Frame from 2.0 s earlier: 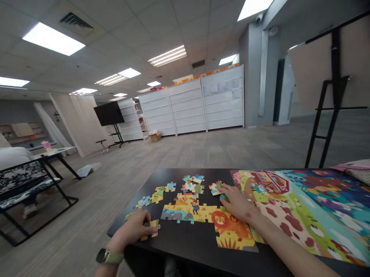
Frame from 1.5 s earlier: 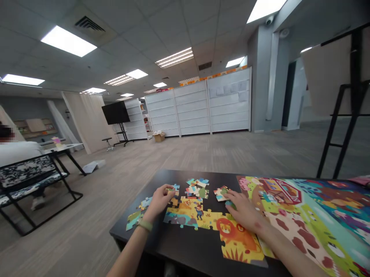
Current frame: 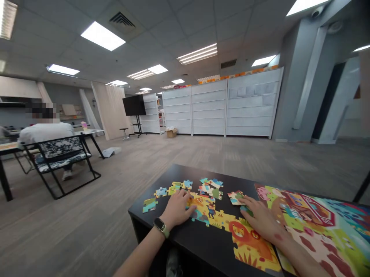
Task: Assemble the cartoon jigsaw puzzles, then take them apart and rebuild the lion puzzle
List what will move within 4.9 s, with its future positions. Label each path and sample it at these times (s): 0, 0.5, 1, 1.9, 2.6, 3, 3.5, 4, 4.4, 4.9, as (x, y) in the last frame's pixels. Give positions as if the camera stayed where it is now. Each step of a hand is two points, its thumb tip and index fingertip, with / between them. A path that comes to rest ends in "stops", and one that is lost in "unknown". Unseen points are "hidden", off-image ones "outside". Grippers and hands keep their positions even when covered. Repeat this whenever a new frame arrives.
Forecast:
teal and green puzzle piece: (150, 205) (148, 204) (182, 220) (192, 230) (186, 224) (187, 223) (195, 226) (196, 228) (195, 224) (201, 227)
left hand: (196, 207)/(194, 201) (152, 204)/(153, 195) (180, 217)/(175, 217) (186, 229)/(188, 223) (187, 234)/(180, 225) (189, 230)/(180, 225) (197, 230)/(189, 222) (193, 236)/(190, 222) (191, 230)/(191, 223) (199, 237)/(197, 228)

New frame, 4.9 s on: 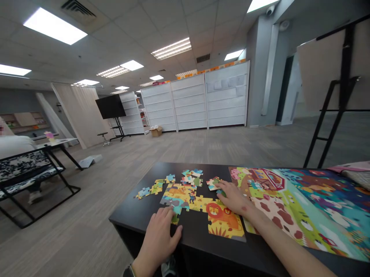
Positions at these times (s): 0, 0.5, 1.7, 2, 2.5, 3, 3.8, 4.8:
cream and multicolored puzzle piece: (213, 183) (213, 183) (213, 188) (203, 191) (199, 184) (191, 181) (181, 183) (191, 181)
left hand: (179, 225)/(178, 217) (185, 225)/(182, 223) (178, 198)/(180, 201) (200, 194)/(198, 182) (203, 191)/(194, 182) (188, 187)/(183, 180) (181, 182)/(178, 181) (190, 181)/(189, 179)
right hand: (219, 193)/(215, 185) (220, 194)/(215, 185) (212, 193)/(215, 187) (212, 196)/(205, 182) (219, 193)/(212, 186) (221, 189)/(211, 183) (217, 194)/(210, 191) (217, 193)/(210, 193)

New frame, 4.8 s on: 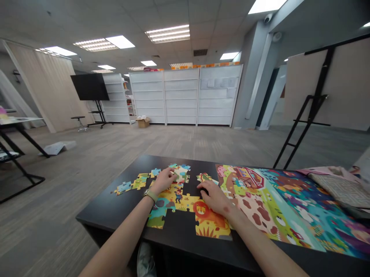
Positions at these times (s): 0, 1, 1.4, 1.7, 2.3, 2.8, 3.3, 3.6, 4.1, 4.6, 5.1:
green tree puzzle piece: (202, 178) (192, 174) (193, 174) (193, 175) (192, 176) (190, 175) (191, 179) (190, 180) (188, 183) (188, 182) (192, 180)
left hand: (177, 176)/(176, 174) (176, 178)/(177, 174) (178, 181)/(179, 177) (176, 179)/(180, 180) (167, 181)/(175, 177) (167, 183)/(176, 179) (168, 182)/(176, 180) (168, 182)/(176, 180) (170, 182)/(177, 180) (171, 182)/(177, 180) (167, 174)/(173, 169)
right hand: (203, 190)/(197, 190) (197, 184)/(194, 178) (197, 184)/(194, 178) (197, 184)/(194, 179) (191, 187)/(186, 182) (190, 188)/(185, 179) (198, 184)/(196, 183) (194, 183)/(192, 183) (193, 185)/(188, 186) (192, 185)/(187, 186) (197, 183)/(191, 182)

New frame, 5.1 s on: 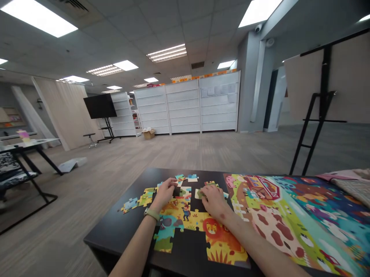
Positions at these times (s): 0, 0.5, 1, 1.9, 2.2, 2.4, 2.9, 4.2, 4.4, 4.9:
green tree puzzle piece: (199, 194) (199, 192) (199, 192) (199, 192) (199, 192) (199, 192) (200, 194) (187, 200) (163, 185) (164, 190)
left hand: (173, 188)/(179, 182) (178, 190)/(186, 185) (182, 186)/(186, 181) (173, 187)/(174, 183) (173, 191)/(175, 182) (173, 191)/(176, 185) (175, 206)/(179, 200) (184, 200)/(181, 195) (168, 188)/(165, 181) (163, 190)/(164, 184)
right hand: (204, 197)/(199, 195) (195, 212)/(185, 209) (195, 212)/(185, 212) (195, 213)/(184, 208) (195, 213)/(184, 209) (195, 213)/(184, 208) (207, 197)/(199, 190) (192, 200)/(193, 200) (196, 197)/(193, 195) (195, 200)/(191, 198)

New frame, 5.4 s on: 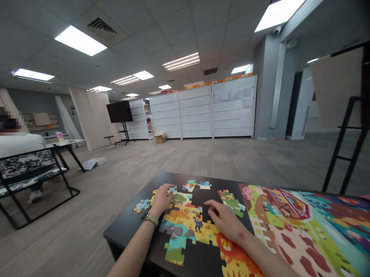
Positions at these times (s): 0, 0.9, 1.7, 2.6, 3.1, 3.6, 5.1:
teal and pink puzzle piece: (189, 186) (191, 185) (193, 187) (194, 200) stops
green and brown puzzle piece: (227, 196) (227, 196) (227, 196) (227, 196) (227, 196) (226, 197) (247, 205)
left hand: (170, 193)/(175, 187) (188, 191)/(189, 190) (189, 191)/(189, 186) (192, 202)/(191, 192) (183, 200)/(189, 195) (185, 214)/(188, 208) (136, 215)/(139, 200)
right hand: (209, 209)/(204, 207) (210, 209)/(204, 209) (211, 210)/(205, 209) (211, 211)/(205, 210) (213, 210)/(205, 209) (229, 202)/(229, 198) (247, 209)/(246, 205)

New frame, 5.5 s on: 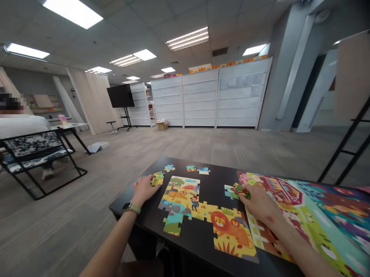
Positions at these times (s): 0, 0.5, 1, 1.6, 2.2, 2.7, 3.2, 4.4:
yellow puzzle piece with green bush: (157, 182) (158, 185) (157, 186) (200, 229) (203, 233) stops
green and yellow puzzle piece: (159, 175) (159, 175) (159, 175) (159, 175) (159, 175) (159, 175) (164, 177) (153, 198)
left hand: (158, 184)/(155, 178) (157, 188)/(158, 180) (157, 191)/(155, 182) (195, 240)/(199, 225) (199, 244)/(210, 240) (191, 217)/(196, 211) (164, 183)/(163, 176) (147, 210)/(158, 192)

